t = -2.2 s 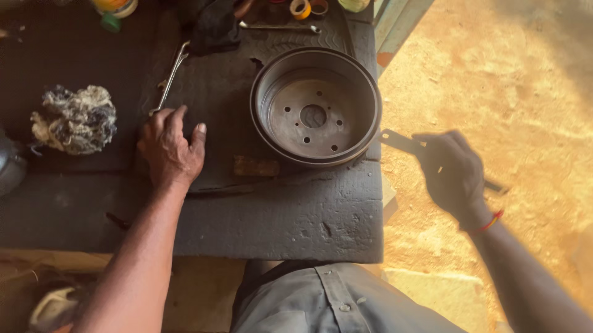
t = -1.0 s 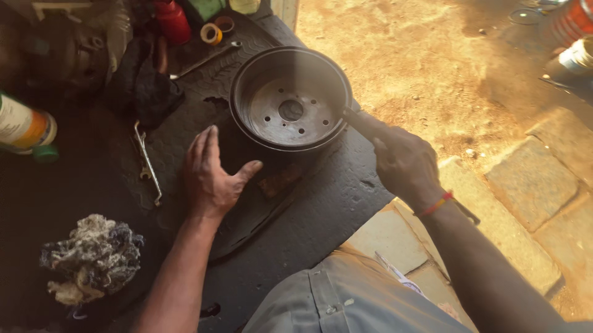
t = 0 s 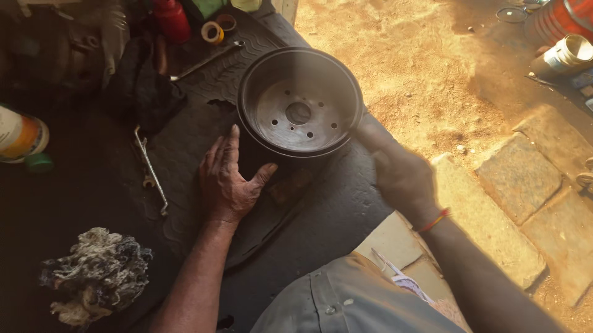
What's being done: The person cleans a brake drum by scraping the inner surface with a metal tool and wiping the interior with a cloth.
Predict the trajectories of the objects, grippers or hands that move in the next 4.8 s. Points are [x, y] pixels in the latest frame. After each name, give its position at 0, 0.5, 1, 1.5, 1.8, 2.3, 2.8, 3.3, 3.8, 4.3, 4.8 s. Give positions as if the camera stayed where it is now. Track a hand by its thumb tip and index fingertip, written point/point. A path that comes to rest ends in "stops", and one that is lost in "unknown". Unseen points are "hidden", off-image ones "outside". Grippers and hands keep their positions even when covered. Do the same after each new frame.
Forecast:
long flat metal scraper blade: [408, 176] [416, 154] [413, 149] [378, 166] [377, 166] [380, 168] [380, 167] [396, 157] [404, 149] [351, 171] [354, 174]
right hand: [375, 149]/[364, 131] [387, 128]/[359, 108] [384, 123]/[357, 103] [344, 145]/[323, 125] [342, 146]/[326, 124] [343, 149]/[326, 125] [344, 148]/[326, 125] [363, 131]/[340, 115] [366, 120]/[347, 110] [316, 159]/[297, 132] [316, 157]/[299, 135]

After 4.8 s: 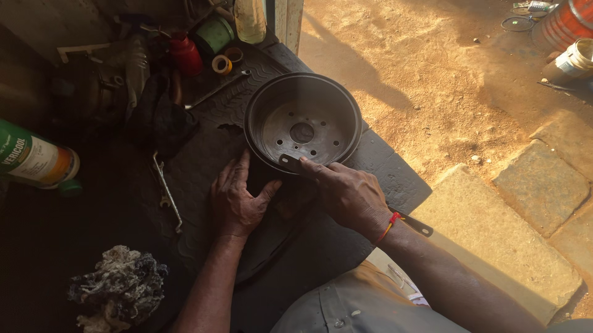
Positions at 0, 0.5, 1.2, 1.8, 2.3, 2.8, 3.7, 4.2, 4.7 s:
long flat metal scraper blade: [356, 195] [413, 163] [427, 146] [425, 135] [423, 131] [422, 146] [454, 58] [386, 23] [374, 20]
left hand: [282, 185]/[247, 150] [280, 191]/[240, 159] [269, 175]/[229, 154] [253, 172]/[225, 153] [252, 168]/[226, 151] stops
right hand: [319, 179]/[302, 158] [368, 139]/[353, 122] [386, 131]/[360, 116] [392, 122]/[359, 105] [389, 126]/[361, 110] [385, 140]/[358, 132] [470, 46]/[435, 62] outside/[379, 9] outside/[363, 7]

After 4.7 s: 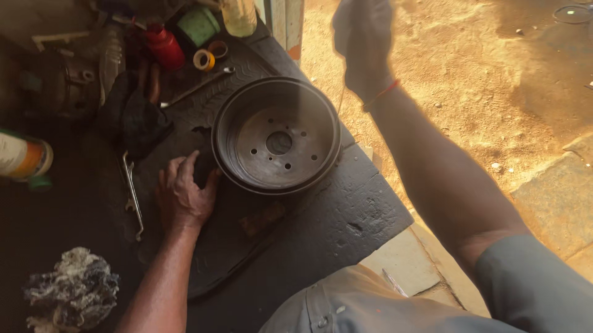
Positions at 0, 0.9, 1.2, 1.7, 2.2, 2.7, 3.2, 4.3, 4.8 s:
long flat metal scraper blade: [357, 32] [376, 75] [412, 114] [387, 144] [402, 173] [372, 197] [354, 220] [384, 208] [342, 223]
left hand: [221, 170]/[194, 153] [268, 112]/[239, 81] [267, 116]/[243, 85] [267, 115]/[243, 86] [267, 115]/[244, 87] [266, 115]/[243, 88] [262, 110]/[241, 87] [235, 101]/[239, 87] [237, 101]/[241, 87]
right hand: outside/[346, 17] [363, 58]/[363, 64] [367, 120]/[368, 111] [324, 164]/[332, 165] [317, 184]/[322, 186] [293, 201]/[299, 199] [282, 205]/[290, 205] [307, 206]/[311, 198] [266, 203]/[273, 197]

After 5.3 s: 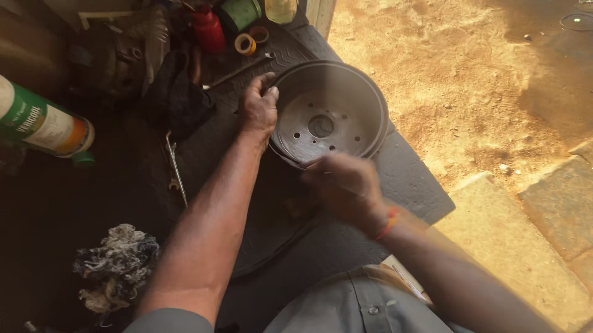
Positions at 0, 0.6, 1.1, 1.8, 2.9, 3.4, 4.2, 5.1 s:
long flat metal scraper blade: [371, 190] [412, 156] [365, 189] [376, 208] [334, 168] [426, 161] [389, 144] [344, 139]
round metal brake drum: [326, 117] [317, 113] [318, 118] [313, 119] [320, 117] [314, 111] [315, 113] [309, 115]
left hand: [277, 87]/[277, 72] [259, 95]/[259, 78] [258, 98]/[253, 85] [258, 91]/[265, 75] [260, 93]/[266, 75] [253, 113]/[249, 96] [261, 90]/[258, 69] [257, 91]/[256, 73]
right hand: [310, 174]/[322, 172] [326, 164]/[334, 156] [305, 171]/[311, 170] [304, 182]/[311, 179] [279, 155]/[295, 154] [362, 165]/[355, 162] [308, 158]/[325, 151] [276, 148]/[293, 142]

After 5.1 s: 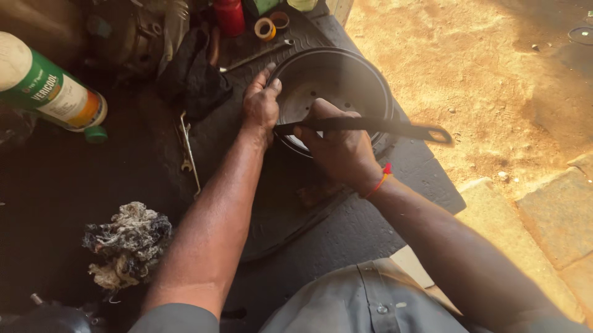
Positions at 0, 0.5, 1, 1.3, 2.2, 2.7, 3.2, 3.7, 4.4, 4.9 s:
long flat metal scraper blade: [366, 125] [356, 134] [367, 126] [437, 92] [375, 43] [371, 46] [368, 23] [433, 54] [416, 81] [401, 69]
round metal brake drum: [330, 104] [329, 105] [327, 103] [324, 103] [313, 88] [322, 87] [311, 79] [304, 83] [305, 86] [302, 79]
left hand: [277, 79]/[277, 62] [276, 79]/[275, 62] [276, 78]/[275, 61] [276, 78]/[274, 62] [259, 94]/[243, 82] [255, 99]/[239, 88] [248, 91]/[230, 81] [250, 92]/[229, 81] stops
right hand: [299, 132]/[316, 127] [294, 136]/[312, 130] [309, 133]/[325, 124] [373, 95]/[379, 98] [341, 49]/[353, 44] [341, 48]/[351, 46] [333, 39]/[342, 36] [355, 70]/[362, 65] [353, 118]/[358, 107] [339, 109]/[345, 97]

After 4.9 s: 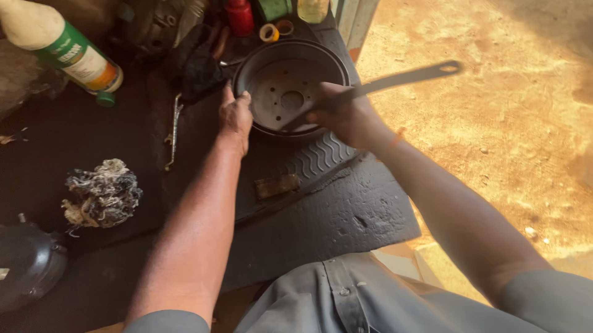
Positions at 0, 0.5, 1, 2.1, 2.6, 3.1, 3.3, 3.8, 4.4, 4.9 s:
long flat metal scraper blade: [371, 88] [353, 92] [335, 109] [247, 142] [263, 144] [240, 159] [212, 107] [207, 123] [215, 91] [207, 38]
left hand: [247, 93]/[232, 80] [248, 95]/[234, 82] [247, 117]/[231, 98] [276, 149]/[237, 117] [272, 147]/[233, 113] [274, 142]/[236, 111] [277, 144]/[243, 116] [275, 144]/[242, 118] [280, 145]/[237, 113] [280, 145]/[237, 113]
right hand: [308, 117]/[316, 107] [298, 120]/[307, 112] [282, 126]/[296, 117] [244, 126]/[256, 129] [234, 122]/[236, 117] [236, 128]/[231, 110] [226, 102]/[220, 80] [222, 96]/[220, 77] [236, 70]/[243, 55] [254, 42]/[255, 33]

